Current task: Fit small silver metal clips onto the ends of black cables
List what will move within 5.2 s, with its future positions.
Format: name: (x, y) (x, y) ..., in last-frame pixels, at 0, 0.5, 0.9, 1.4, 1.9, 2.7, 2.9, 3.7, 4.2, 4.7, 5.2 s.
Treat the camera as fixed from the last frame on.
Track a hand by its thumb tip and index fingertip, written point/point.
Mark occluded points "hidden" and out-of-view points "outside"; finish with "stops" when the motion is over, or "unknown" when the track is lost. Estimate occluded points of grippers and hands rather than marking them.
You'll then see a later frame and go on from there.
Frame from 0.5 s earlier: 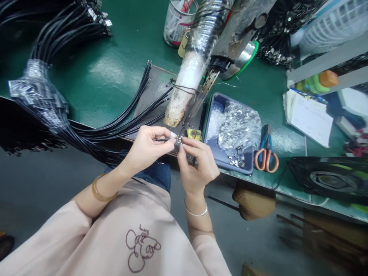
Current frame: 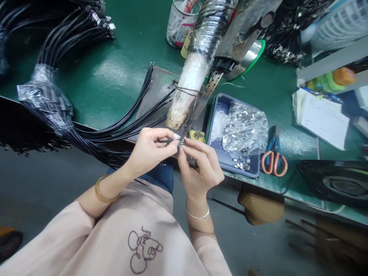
black cable with connector end: (164, 141) (165, 142) (164, 145) (164, 142) (165, 146) (155, 177) (158, 159) (163, 158) (167, 160) stops
small silver metal clip: hidden hidden hidden hidden hidden (229, 144) (228, 145) (190, 156) (183, 156) (187, 156) (183, 156)
left hand: (180, 144)/(181, 146) (179, 147)/(179, 148) (179, 147)/(177, 152) (178, 143)/(175, 146) (179, 149)/(176, 153) (166, 195)/(164, 192) (172, 171)/(168, 168) (178, 159)/(175, 158) (173, 159)/(168, 167) stops
right hand: (182, 146)/(180, 148) (182, 149)/(182, 153) (182, 149)/(181, 153) (182, 145)/(180, 148) (183, 152)/(182, 157) (217, 142)/(216, 143) (225, 147)/(226, 150) (190, 160)/(186, 158) (184, 159)/(184, 156) (191, 158)/(192, 156) (184, 159)/(182, 155)

